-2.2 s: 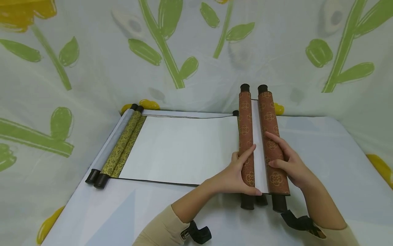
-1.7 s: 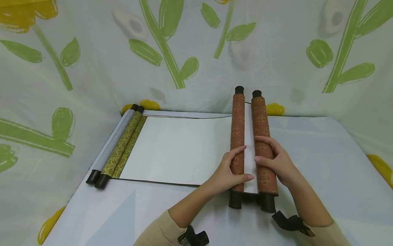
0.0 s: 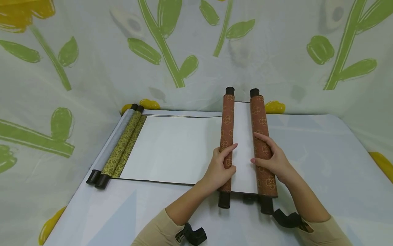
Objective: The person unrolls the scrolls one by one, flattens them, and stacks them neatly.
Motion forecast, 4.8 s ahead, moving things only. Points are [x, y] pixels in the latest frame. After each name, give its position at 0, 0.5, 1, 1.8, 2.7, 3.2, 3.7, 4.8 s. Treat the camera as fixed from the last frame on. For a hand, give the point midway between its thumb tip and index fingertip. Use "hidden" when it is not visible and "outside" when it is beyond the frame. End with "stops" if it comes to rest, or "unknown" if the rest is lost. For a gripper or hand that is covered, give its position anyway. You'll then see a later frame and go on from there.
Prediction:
left hand: [235, 156] [235, 155] [231, 154] [230, 150] [222, 149] [221, 147] [219, 145] [211, 143]
right hand: [252, 146] [254, 146] [252, 149] [260, 144] [263, 146] [263, 143] [267, 141] [269, 139]

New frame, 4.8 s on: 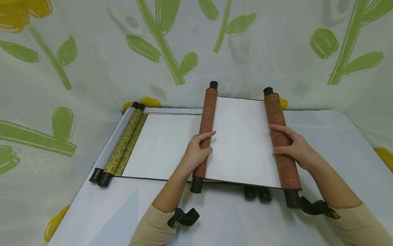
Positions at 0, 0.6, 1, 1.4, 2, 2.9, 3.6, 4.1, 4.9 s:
left hand: [212, 140] [212, 140] [207, 138] [204, 138] [201, 140] [198, 140] [190, 135] [191, 137] [186, 134]
right hand: [271, 136] [271, 133] [272, 135] [280, 133] [281, 134] [277, 136] [281, 133] [278, 136] [288, 132]

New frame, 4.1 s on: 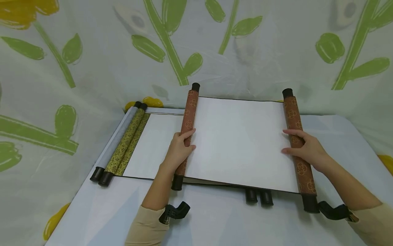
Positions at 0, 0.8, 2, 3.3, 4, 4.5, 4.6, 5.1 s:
red-brown patterned scroll: [241, 141] [241, 140] [236, 142] [227, 142] stops
left hand: [194, 138] [188, 135] [176, 137] [167, 135] [167, 135] [163, 135] stops
right hand: [282, 140] [292, 136] [295, 136] [289, 136] stops

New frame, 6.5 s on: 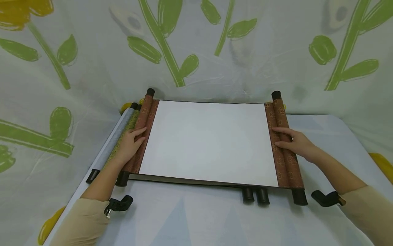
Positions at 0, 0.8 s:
red-brown patterned scroll: [210, 141] [198, 145]

